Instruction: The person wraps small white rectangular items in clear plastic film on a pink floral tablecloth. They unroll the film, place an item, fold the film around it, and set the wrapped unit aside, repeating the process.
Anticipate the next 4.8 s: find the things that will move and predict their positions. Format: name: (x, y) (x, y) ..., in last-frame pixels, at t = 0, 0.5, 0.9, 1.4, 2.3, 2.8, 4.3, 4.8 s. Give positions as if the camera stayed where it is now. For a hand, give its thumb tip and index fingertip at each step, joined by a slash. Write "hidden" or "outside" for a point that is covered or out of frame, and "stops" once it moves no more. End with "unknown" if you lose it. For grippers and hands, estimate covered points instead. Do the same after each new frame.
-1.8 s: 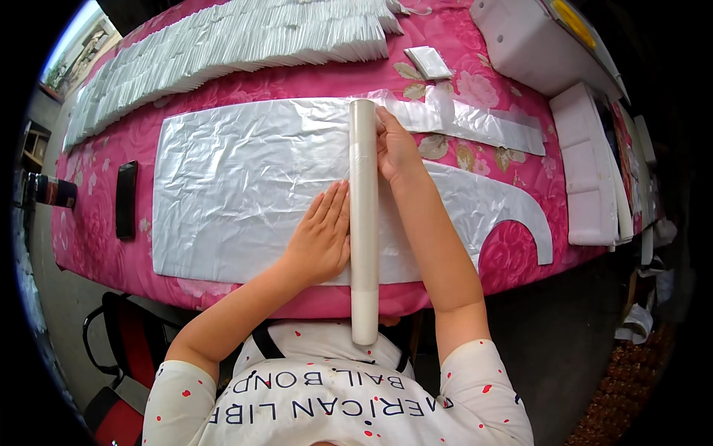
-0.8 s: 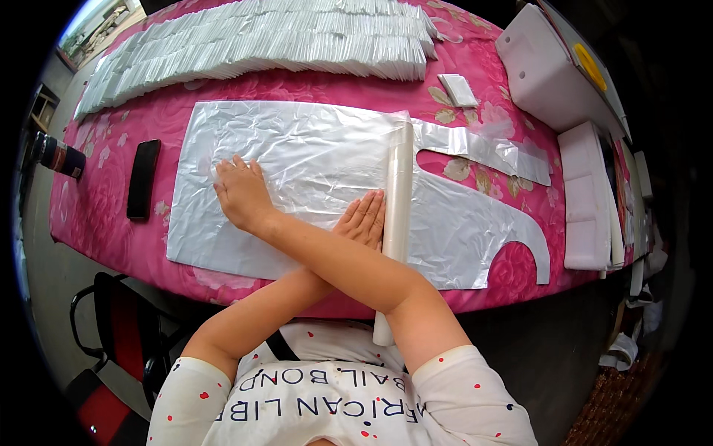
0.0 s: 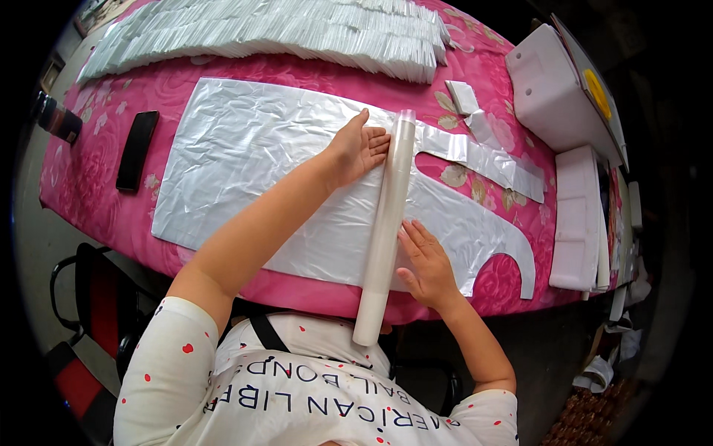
cream plastic pipe: (389, 225) (276, 203) (202, 197) (194, 199) (290, 266) (290, 273) (343, 235) (383, 247)
thin translucent plastic apron: (299, 184) (251, 173) (208, 175) (208, 167) (308, 244) (345, 224) (361, 211) (357, 218)
left hand: (366, 110)/(386, 132) (181, 143)/(218, 153) (170, 272)/(166, 249) (174, 307)/(211, 273) (241, 308)/(267, 330) (249, 317)/(268, 327) (337, 330)/(360, 286) (333, 312)/(361, 293)
right hand: (397, 267)/(400, 233) (232, 308)/(211, 266) (191, 200)/(180, 172) (192, 137)/(208, 122) (381, 170)/(374, 169) (421, 159)/(420, 161) (368, 253)/(360, 221) (416, 269)/(409, 242)

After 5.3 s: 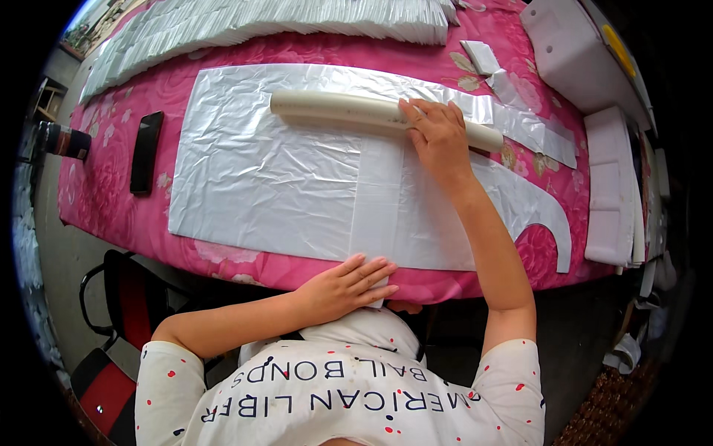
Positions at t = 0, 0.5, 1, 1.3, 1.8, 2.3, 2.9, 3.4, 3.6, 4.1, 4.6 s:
thin translucent plastic apron: (377, 201) (378, 208) (383, 207) (381, 171) (382, 173) (382, 182) (375, 188) (378, 186) (378, 187) (377, 187) (319, 209)
left hand: (362, 299)/(396, 285) (348, 300)/(377, 281) (363, 248)/(369, 202) (376, 242)/(373, 188) (377, 235)/(375, 187) (356, 227)/(378, 202) (360, 201)/(342, 159) (382, 214)/(383, 167) (402, 222)/(382, 161) (400, 231)/(376, 160) (271, 294)/(280, 292)
right hand: (412, 131)/(403, 105) (401, 259)/(367, 240) (395, 222)/(391, 213) (389, 194)/(397, 212) (391, 210)/(401, 173) (403, 203)/(382, 188) (391, 198)/(393, 209) (390, 194)/(394, 209) (391, 193)/(395, 209) (409, 216)/(420, 202) (284, 228)/(294, 183)

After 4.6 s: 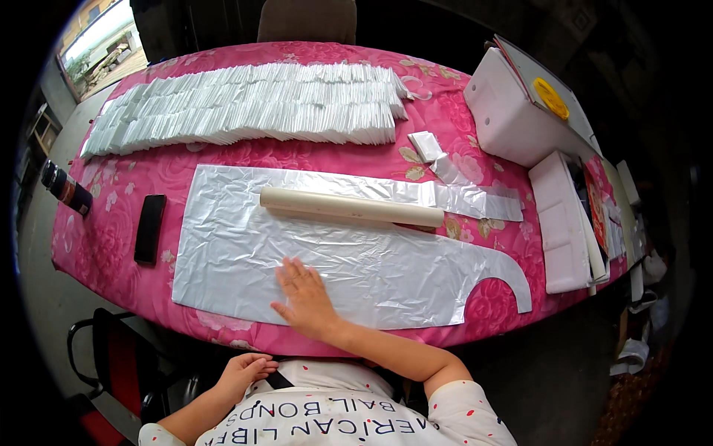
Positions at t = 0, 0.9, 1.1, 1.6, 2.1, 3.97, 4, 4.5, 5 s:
cream plastic pipe: (352, 209) (352, 209) (352, 209) (352, 209) (352, 209) hidden hidden (381, 282) (379, 282)
thin translucent plastic apron: (301, 288) (409, 154) (428, 142) stops
thin translucent plastic apron: hidden (336, 253) (336, 253) (336, 253) (336, 253) (348, 258) stops
left hand: (262, 359)/(270, 358) (282, 343)/(283, 329) (285, 337)/(289, 325) (291, 339)/(296, 329) (300, 360)/(308, 347) unknown
right hand: (273, 303)/(279, 267) (420, 158)/(418, 160) (436, 139)/(439, 142) (466, 208)/(469, 196) (537, 211)/(547, 215) (512, 276)/(514, 276) (511, 276)/(513, 278) (511, 272)/(515, 267) (515, 268)/(518, 266)

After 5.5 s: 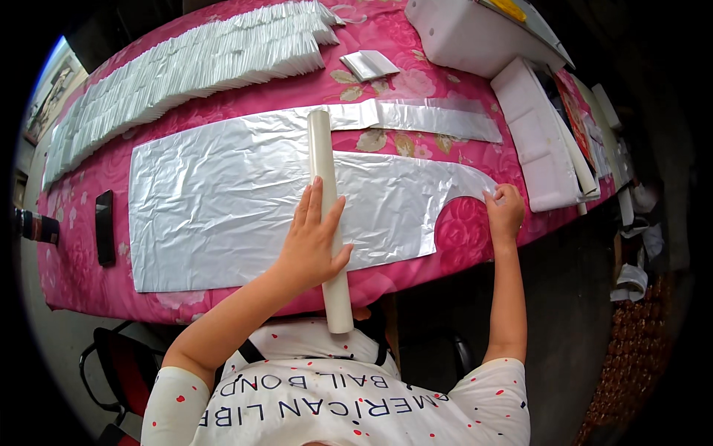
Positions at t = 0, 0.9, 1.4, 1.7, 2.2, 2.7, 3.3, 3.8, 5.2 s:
thin translucent plastic apron: (304, 202) (287, 202) (284, 204) (280, 204) (270, 206) (285, 204) (253, 214) (243, 206) (264, 195)
right hand: (487, 191)/(497, 194) (359, 237)/(360, 217) (385, 233)/(379, 228) (314, 282)/(305, 261) (311, 273)/(318, 255) (479, 199)/(478, 198) (332, 322)/(349, 309) (340, 321)/(349, 309) (474, 97)/(461, 84)

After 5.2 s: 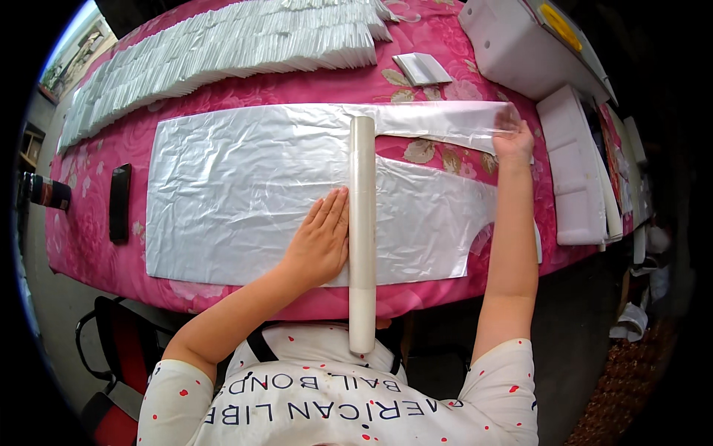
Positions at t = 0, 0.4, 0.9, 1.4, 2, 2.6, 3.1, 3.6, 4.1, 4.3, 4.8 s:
cream plastic pipe: (362, 232) (362, 232) (362, 232) (358, 236) (294, 229) (169, 214) (179, 243) (266, 265) (275, 279) (273, 280) (288, 333)
thin translucent plastic apron: (301, 190) (299, 189) (265, 189) (259, 198) (242, 204) (170, 200) (193, 210) (282, 234) (286, 255) (299, 241) (418, 193)
left hand: (346, 237)/(347, 199) (349, 235)/(350, 199) (363, 236)/(364, 201) (330, 165)/(340, 147) (214, 134)/(247, 143) (186, 299)/(153, 270) (160, 331)/(218, 307) (245, 311)/(261, 315) (241, 328)/(273, 329) (243, 333)/(273, 330) (232, 367)/(251, 351)
right hand: (523, 120)/(512, 105) (544, 69)/(526, 46) (170, 213)/(174, 197) (366, 251)/(362, 222) (265, 294)/(248, 249) (155, 230)/(147, 200) (168, 172)/(184, 151) (291, 178)/(306, 165) (329, 179)/(330, 181) (342, 168)/(343, 175) (483, 137)/(480, 141)

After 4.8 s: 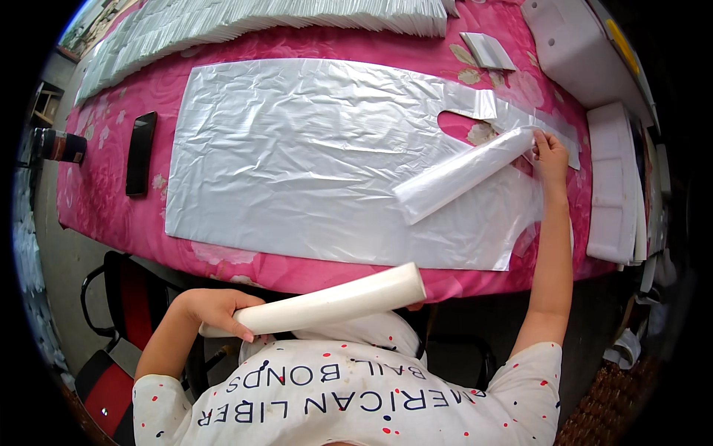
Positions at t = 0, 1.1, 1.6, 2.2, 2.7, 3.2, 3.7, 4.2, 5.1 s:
cream plastic pipe: (317, 308) (367, 208) (413, 208) (393, 109) (392, 117) stops
thin translucent plastic apron: (462, 175) (371, 185) (367, 200) (371, 206) (369, 217) (378, 176) (376, 173) (375, 175) (377, 185)
left hand: (254, 343)/(274, 324) (366, 309)/(371, 253) (342, 293)/(375, 261) (347, 293)/(376, 273) (343, 278)/(365, 247) (349, 221)/(346, 177) (369, 244)/(369, 194) (352, 214)/(371, 184) (355, 197)/(341, 154)
right hand: (535, 130)/(531, 134) (384, 229)/(377, 195) (440, 237)/(439, 200) (410, 122)/(402, 91) (386, 253)/(370, 236) (387, 205)/(387, 213) (386, 212)/(399, 191) (400, 199)/(382, 175) (391, 188)/(391, 206)

